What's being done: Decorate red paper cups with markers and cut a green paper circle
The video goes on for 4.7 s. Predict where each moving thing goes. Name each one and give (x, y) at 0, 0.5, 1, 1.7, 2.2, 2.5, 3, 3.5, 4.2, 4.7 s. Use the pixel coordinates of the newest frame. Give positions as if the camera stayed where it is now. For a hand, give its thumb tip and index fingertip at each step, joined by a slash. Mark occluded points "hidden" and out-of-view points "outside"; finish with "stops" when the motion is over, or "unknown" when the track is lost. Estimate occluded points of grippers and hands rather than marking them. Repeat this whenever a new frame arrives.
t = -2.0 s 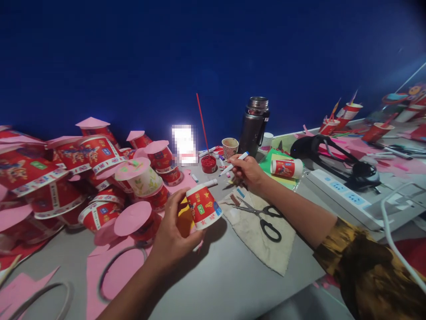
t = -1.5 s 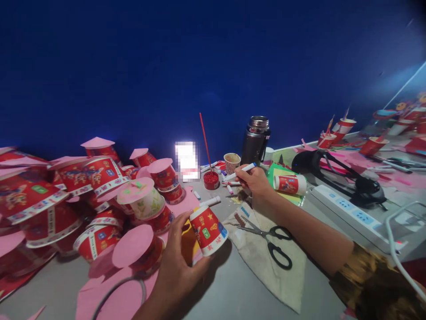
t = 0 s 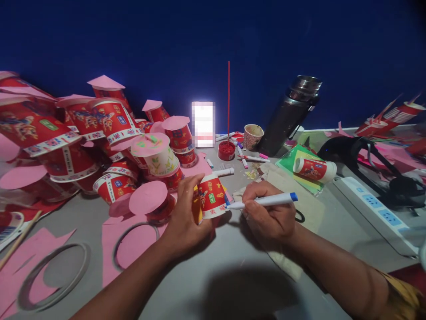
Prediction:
red printed paper cup: (212, 196) (213, 197) (214, 198) (216, 199) (219, 199) (219, 198) (220, 199) stops
left hand: (211, 211)/(205, 176) (212, 213)/(208, 177) (212, 215)/(211, 178) (214, 214)/(213, 179) (215, 215)/(215, 180) (213, 215)/(215, 180) (214, 216)/(216, 182) (212, 219)/(216, 183) stops

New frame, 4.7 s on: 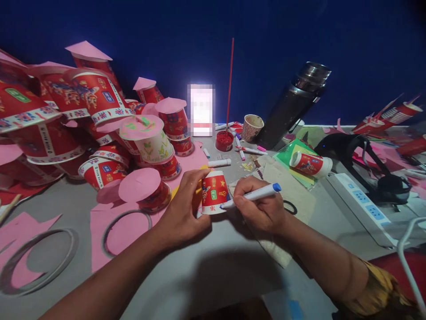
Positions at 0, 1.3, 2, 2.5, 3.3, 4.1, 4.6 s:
red printed paper cup: (215, 193) (215, 190) (213, 187) (213, 187) (212, 188) (206, 187) (206, 188)
white marker with blue end: (251, 196) (250, 193) (256, 185) (251, 189) (254, 186) (252, 192) (248, 196)
right hand: (234, 198)/(237, 206) (235, 194)/(237, 202) (242, 184)/(244, 192) (236, 190)/(238, 196) (238, 185)/(240, 193) (236, 192)/(235, 200) (231, 197)/(231, 204)

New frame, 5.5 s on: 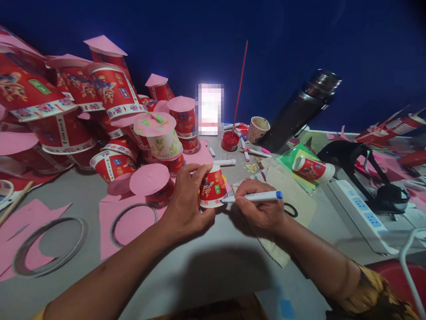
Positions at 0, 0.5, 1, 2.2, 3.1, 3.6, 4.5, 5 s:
right hand: (237, 197)/(236, 203) (235, 197)/(234, 203) (235, 198)/(235, 205) (234, 203)/(233, 211) (236, 200)/(237, 207) stops

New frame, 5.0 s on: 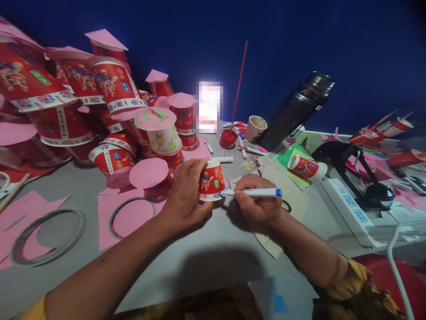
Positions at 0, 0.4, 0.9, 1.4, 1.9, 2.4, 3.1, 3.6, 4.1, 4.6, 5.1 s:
white marker with blue end: (251, 192) (250, 190) (247, 191) (246, 192) (255, 183) (252, 186) (250, 193) (257, 180) (256, 168) (257, 193) (258, 198)
left hand: (211, 195)/(212, 160) (213, 194)/(212, 160) (213, 194)/(212, 160) (213, 194)/(211, 160) (205, 191)/(211, 161) (206, 191)/(208, 161) (217, 195)/(218, 163) (205, 196)/(215, 157) (211, 200)/(210, 157) (204, 201)/(207, 153) (205, 197)/(206, 155)
right hand: (235, 190)/(234, 198) (235, 190)/(234, 196) (231, 191)/(230, 196) (230, 192)/(230, 197) (241, 182)/(241, 190) (237, 185)/(236, 191) (236, 193)/(234, 199) (245, 179)/(245, 186) (252, 159)/(247, 171) (241, 188)/(240, 193) unknown

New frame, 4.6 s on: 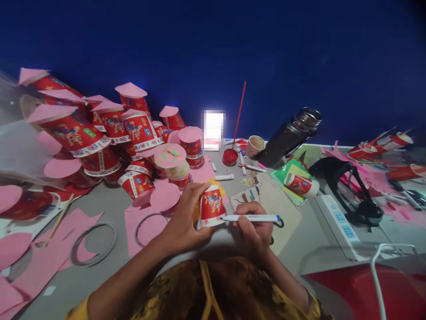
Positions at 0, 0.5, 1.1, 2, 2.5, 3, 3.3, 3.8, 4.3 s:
white marker with blue end: (251, 218) (251, 223) (251, 229) (250, 231) (252, 229) (252, 228) (250, 228) (252, 226) (248, 229)

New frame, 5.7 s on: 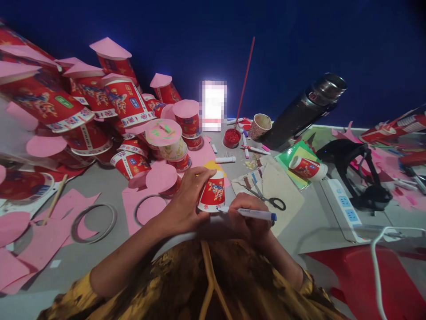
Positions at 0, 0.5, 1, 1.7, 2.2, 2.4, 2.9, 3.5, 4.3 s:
left hand: (206, 207)/(218, 172) (206, 206)/(218, 172) (205, 207)/(218, 173) (206, 207)/(219, 173) (206, 207)/(219, 173) (205, 207)/(219, 172) (205, 208)/(219, 174) (205, 209)/(219, 174) (217, 206)/(219, 173)

